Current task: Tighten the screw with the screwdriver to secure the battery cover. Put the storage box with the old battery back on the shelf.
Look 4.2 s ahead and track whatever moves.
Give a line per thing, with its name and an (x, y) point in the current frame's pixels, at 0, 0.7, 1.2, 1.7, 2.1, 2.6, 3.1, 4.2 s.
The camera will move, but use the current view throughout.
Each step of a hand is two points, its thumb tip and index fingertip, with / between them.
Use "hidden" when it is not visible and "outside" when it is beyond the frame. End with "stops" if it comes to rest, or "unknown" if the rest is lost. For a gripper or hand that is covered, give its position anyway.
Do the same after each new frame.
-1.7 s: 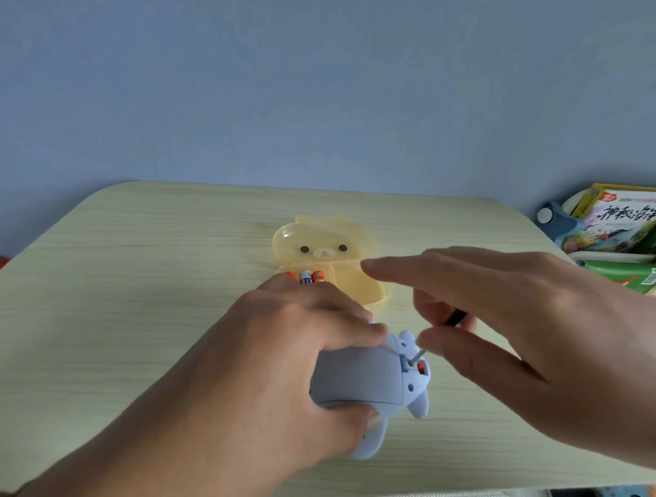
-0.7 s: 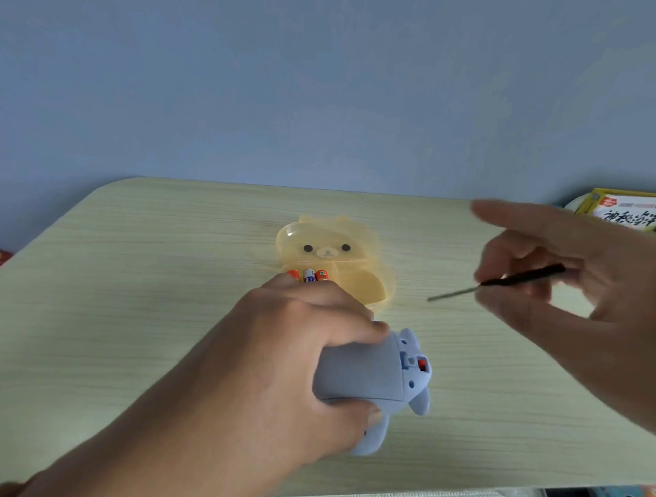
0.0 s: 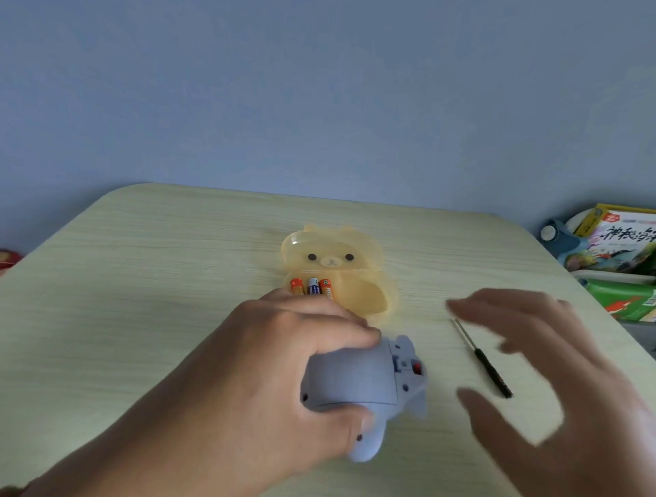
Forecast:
light blue plastic toy: (357, 383) (235, 287) (173, 285) (166, 283) stops
yellow bear-face storage box with batteries: (338, 276) (338, 276) (338, 276) (338, 276) (338, 276) (368, 352) (365, 345) (365, 374)
left hand: (375, 440)/(394, 333) (190, 338)/(213, 223) (145, 307)/(153, 242) (121, 313)/(143, 230) (273, 294)/(271, 265) (337, 420)/(310, 390) (340, 426)/(307, 349) (346, 444)/(341, 319)
right hand: (457, 384)/(443, 313) (220, 362)/(242, 259) (166, 325)/(186, 255) (193, 300)/(224, 218) (370, 339)/(362, 310) (415, 429)/(408, 425) (403, 283)/(399, 252) (398, 414)/(374, 348)

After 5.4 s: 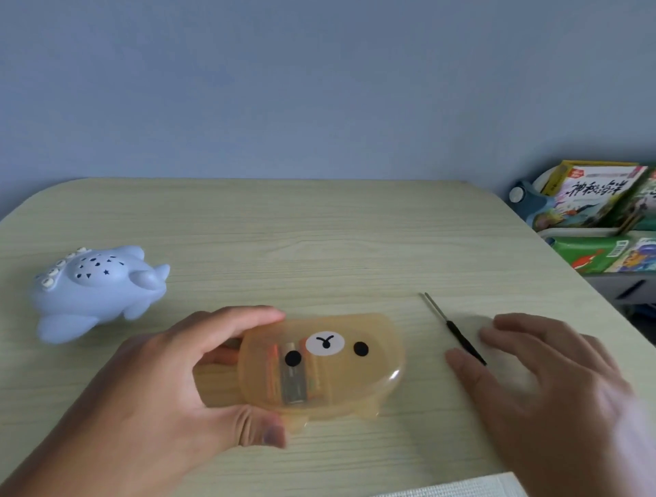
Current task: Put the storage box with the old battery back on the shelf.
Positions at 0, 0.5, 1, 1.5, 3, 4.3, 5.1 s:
small black-handled screwdriver: (454, 329) (443, 313) outside hidden hidden hidden hidden
yellow bear-face storage box with batteries: (323, 366) (308, 339) hidden hidden hidden hidden hidden
left hand: (295, 490)/(293, 323) (273, 467)/(273, 301) unknown
right hand: (450, 349)/(473, 339) (442, 330)/(456, 338) outside unknown

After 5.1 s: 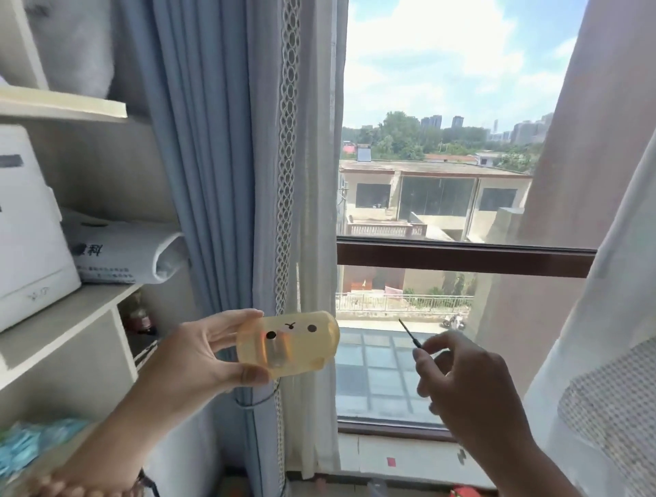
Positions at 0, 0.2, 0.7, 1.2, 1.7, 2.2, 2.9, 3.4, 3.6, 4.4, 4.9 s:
small black-handled screwdriver: (417, 343) (389, 310) (283, 271) (151, 278) (103, 287) (98, 293) (103, 287) (122, 284) (130, 282) (163, 277) (163, 277)
yellow bear-face storage box with batteries: (289, 344) (275, 320) (185, 295) (86, 313) (72, 311) (54, 319) (56, 309) stops
left hand: (276, 391)/(265, 315) (268, 348)/(251, 293) (206, 309)/(172, 276) (110, 328)/(65, 293) (91, 318)/(35, 289) (68, 329)/(10, 307) (46, 333)/outside (85, 288)/(37, 288) (113, 280)/(58, 287) (274, 302)/(224, 313) (361, 284)/(322, 295)
right hand: (413, 350)/(418, 358) (383, 315)/(387, 321) (288, 271)/(292, 272) (161, 282)/(164, 281) (108, 283)/(110, 286) (95, 285)/(100, 289) (104, 293)/(114, 289) (121, 272)/(110, 272) (144, 268)/(125, 264) (303, 265)/(278, 262) (366, 261)/(337, 259)

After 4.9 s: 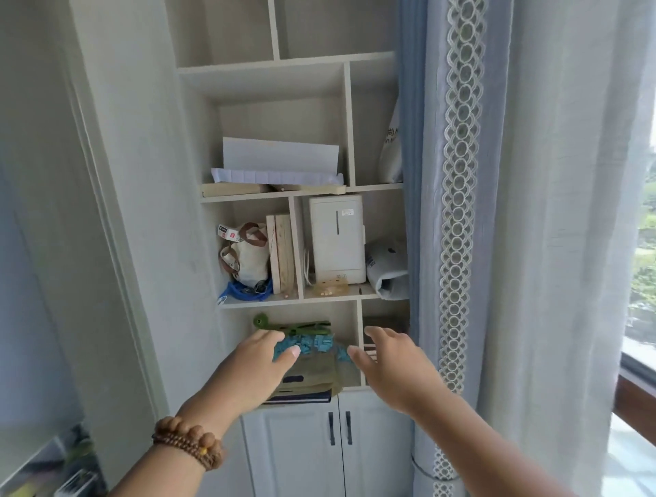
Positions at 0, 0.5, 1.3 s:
left hand: (295, 340)/(284, 326) (275, 345)/(267, 328) (256, 365)/(248, 343)
right hand: (351, 343)/(365, 332) (332, 359)/(351, 338) (327, 367)/(355, 335)

